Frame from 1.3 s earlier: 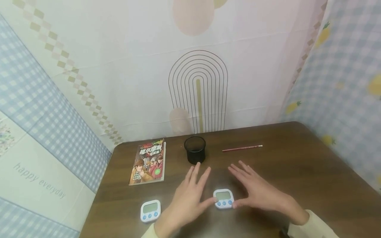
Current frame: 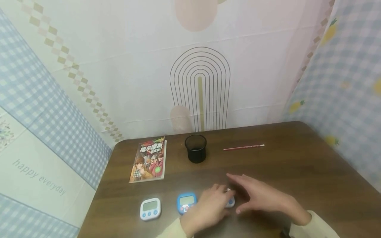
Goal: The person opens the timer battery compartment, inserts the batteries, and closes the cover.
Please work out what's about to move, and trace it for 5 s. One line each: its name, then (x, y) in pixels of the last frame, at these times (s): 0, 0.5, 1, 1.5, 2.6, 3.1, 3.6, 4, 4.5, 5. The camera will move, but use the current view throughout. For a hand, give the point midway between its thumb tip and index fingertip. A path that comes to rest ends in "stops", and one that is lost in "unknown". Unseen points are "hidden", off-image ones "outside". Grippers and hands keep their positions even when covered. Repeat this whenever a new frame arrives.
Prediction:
white digital timer: (230, 200) (230, 198) (230, 199) (233, 193) (230, 186) (231, 183) (230, 182) (232, 180) (233, 178) (233, 176)
left hand: (233, 204) (233, 205) (232, 202) (236, 195) (236, 185) (235, 183) (236, 183) (236, 181) (234, 177) (232, 173)
right hand: (232, 192) (232, 190) (232, 183) (234, 178) (231, 179) (232, 176) (232, 177) (232, 179) (233, 177) (236, 177)

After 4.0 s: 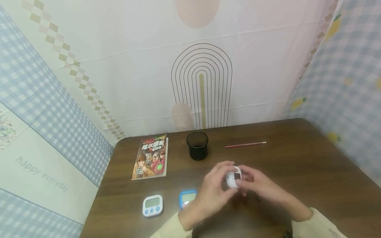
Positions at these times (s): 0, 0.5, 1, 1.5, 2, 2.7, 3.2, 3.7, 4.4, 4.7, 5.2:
left hand: (238, 179) (236, 175) (234, 171) (232, 170) (231, 170) (232, 171) (232, 170) (232, 172) stops

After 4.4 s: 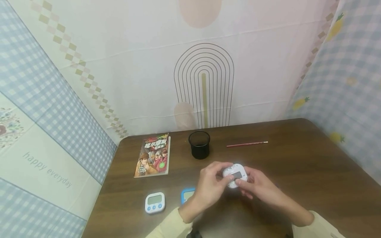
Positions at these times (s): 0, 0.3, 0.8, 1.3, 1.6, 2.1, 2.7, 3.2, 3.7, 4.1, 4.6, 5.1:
white battery cover: (239, 183) (238, 183) (238, 184) (239, 184) (239, 183) (240, 184) (240, 182) (239, 189) (236, 193) (235, 196) (236, 200) (236, 204)
left hand: (235, 170) (235, 171) (235, 172) (234, 169) (233, 169) (233, 168) stops
right hand: (235, 180) (235, 180) (235, 181) (235, 179) (235, 178) (238, 178) (239, 183) (238, 189) (238, 192) (237, 195) (238, 199) (240, 204)

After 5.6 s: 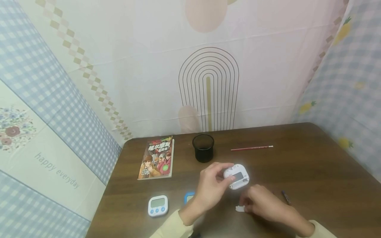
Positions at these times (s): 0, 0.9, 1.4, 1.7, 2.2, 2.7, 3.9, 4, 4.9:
small dark battery: (263, 200) (263, 200) (263, 200) (263, 200) (263, 200) (262, 196) (258, 195) (258, 195) (252, 189)
right hand: (244, 209) (243, 209) (247, 200) (250, 200) (262, 196) (262, 199) (258, 198) (257, 198) (249, 188)

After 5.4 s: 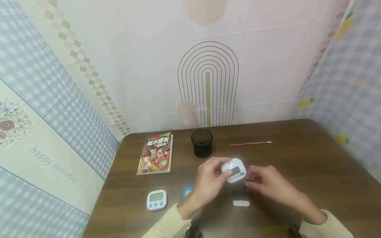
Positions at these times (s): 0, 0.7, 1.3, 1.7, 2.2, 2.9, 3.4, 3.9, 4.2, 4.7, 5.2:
small dark battery: (247, 182) (246, 183) (246, 182) (248, 177) (245, 175) (243, 176) (241, 178) stops
right hand: (246, 182) (247, 184) (247, 184) (248, 179) (247, 178) (246, 179) (243, 184) (240, 186) (241, 187) (241, 176) (239, 175)

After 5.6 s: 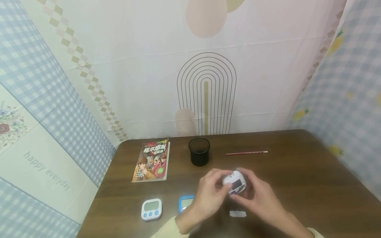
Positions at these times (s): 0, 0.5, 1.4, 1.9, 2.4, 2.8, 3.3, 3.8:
right hand: (235, 183) (234, 183) (234, 186) (232, 188) (232, 189) (233, 191) (237, 209) (238, 218)

